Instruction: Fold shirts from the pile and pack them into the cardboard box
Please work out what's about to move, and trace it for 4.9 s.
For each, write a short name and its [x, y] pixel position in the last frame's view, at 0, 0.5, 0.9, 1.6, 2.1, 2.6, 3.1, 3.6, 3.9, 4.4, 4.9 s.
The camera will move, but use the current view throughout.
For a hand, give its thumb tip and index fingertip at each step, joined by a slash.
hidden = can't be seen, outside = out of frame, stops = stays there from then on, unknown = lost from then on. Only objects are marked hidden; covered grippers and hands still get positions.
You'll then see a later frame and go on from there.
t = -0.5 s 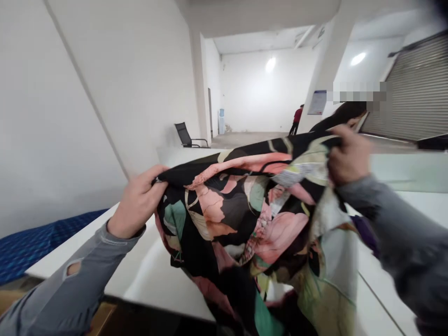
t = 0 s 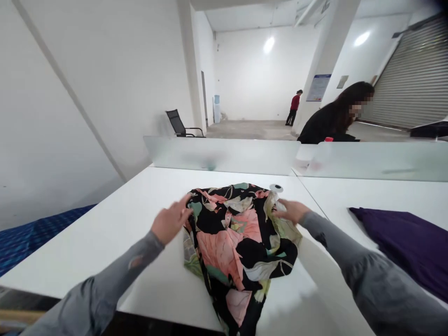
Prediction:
black floral shirt: [238, 243] [240, 238] [239, 238] [232, 229] [235, 238] [231, 246] [238, 257] [241, 254] [243, 261] [244, 238] [245, 236]
left hand: [190, 208]/[190, 194] [156, 225]/[160, 225] [207, 208]/[210, 196] [179, 199]/[176, 206] [188, 245]/[178, 256] [166, 277]/[164, 254] [158, 300]/[152, 268] [223, 305]/[223, 308] [228, 299]/[222, 310] [209, 212]/[209, 202] [209, 204]/[208, 199]
right hand: [273, 215]/[275, 204] [338, 209]/[332, 204] [267, 204]/[263, 197] [259, 223]/[261, 225] [283, 295]/[285, 305] [289, 260]/[278, 246] [291, 255]/[284, 238] [264, 304]/[260, 308] [262, 323]/[262, 327] [279, 221]/[279, 210] [269, 218]/[270, 209]

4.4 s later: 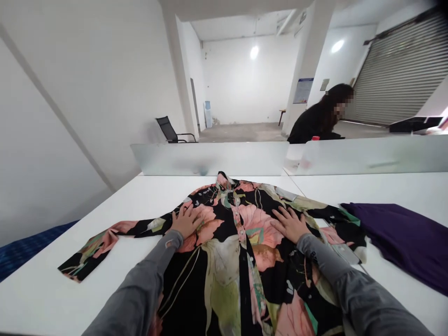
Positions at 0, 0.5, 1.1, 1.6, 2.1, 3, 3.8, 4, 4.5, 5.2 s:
black floral shirt: [239, 245] [240, 242] [236, 249] [238, 253] [235, 259] [238, 270] [238, 264] [239, 268] [239, 260] [241, 261]
left hand: [202, 220]/[201, 209] [201, 211]/[200, 206] [231, 270]/[236, 249] outside [211, 318]/outside [185, 318]/[186, 313] [131, 330]/[127, 331] outside [226, 311]/[226, 326] outside/[268, 318]
right hand: [273, 224]/[272, 212] [262, 221]/[264, 212] outside [316, 317]/[311, 289] [307, 285]/[298, 267] outside [374, 324]/[381, 319] outside/[299, 335] [273, 318]/[274, 332] [329, 301]/[326, 307]

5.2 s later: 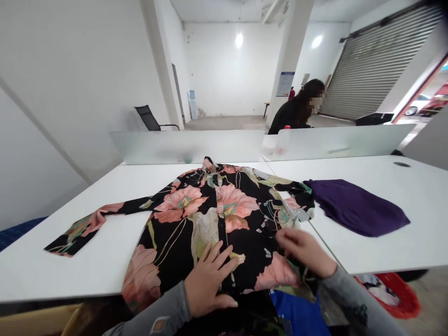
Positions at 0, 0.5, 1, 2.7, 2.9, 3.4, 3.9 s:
black floral shirt: [221, 222] [223, 221] [229, 213] [221, 220] [220, 221] stops
left hand: [236, 302]/[239, 257] [230, 198]/[230, 187] [271, 173]/[276, 175] [213, 187]/[208, 188] [219, 184]/[219, 185] [220, 180]/[219, 182] [198, 186]/[200, 180]
right hand: [281, 240]/[280, 245] [308, 187]/[309, 190] [285, 184]/[284, 186] [279, 250]/[268, 250] [269, 198]/[261, 196] [251, 170]/[248, 169] [240, 189]/[239, 182]

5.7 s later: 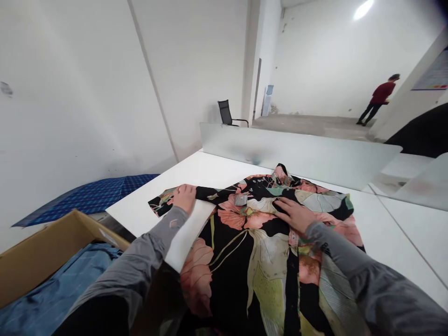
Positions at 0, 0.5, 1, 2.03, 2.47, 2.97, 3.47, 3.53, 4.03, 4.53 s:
black floral shirt: [283, 247] [284, 243] [279, 254] [280, 258] [288, 259] [284, 258] [286, 259] [286, 258] [290, 257] [290, 265]
left hand: [195, 195]/[200, 194] [198, 169]/[197, 175] [200, 205]/[200, 207] [236, 300]/[247, 304] [246, 190]/[245, 187] [248, 179]/[247, 177] [258, 191]/[257, 183] [258, 190]/[256, 182] [251, 234]/[253, 217] [202, 313]/[223, 305]

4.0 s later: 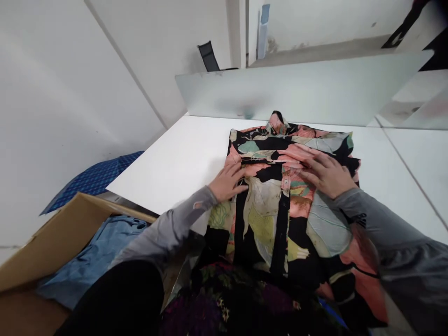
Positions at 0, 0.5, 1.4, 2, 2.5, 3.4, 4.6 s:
black floral shirt: [283, 201] [283, 207] [282, 216] [284, 237] [294, 190] [290, 182] [282, 213]
left hand: [246, 188]/[248, 172] [207, 252]/[224, 244] [208, 245]/[227, 245] [209, 282]/[224, 269] [250, 151]/[247, 155] [255, 192]/[255, 174] [284, 272]/[295, 261]

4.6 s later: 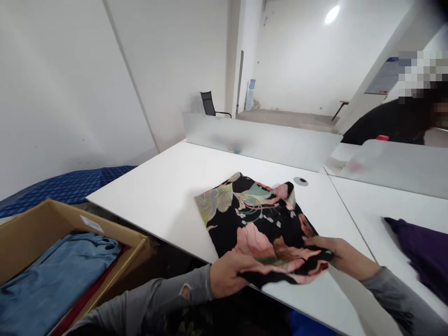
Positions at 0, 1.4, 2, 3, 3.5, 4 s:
black floral shirt: [259, 229] [250, 218] [14, 266] hidden hidden hidden
purple shirt: [423, 252] [423, 252] [423, 252] [423, 252] outside [279, 221]
left hand: [259, 275]/[268, 268] [233, 210]/[234, 203] outside unknown
right hand: [312, 248]/[299, 241] [265, 207]/[271, 203] [88, 219]/[93, 213] [248, 232]/[242, 228] [447, 263]/[445, 268] [272, 239]/[267, 241]

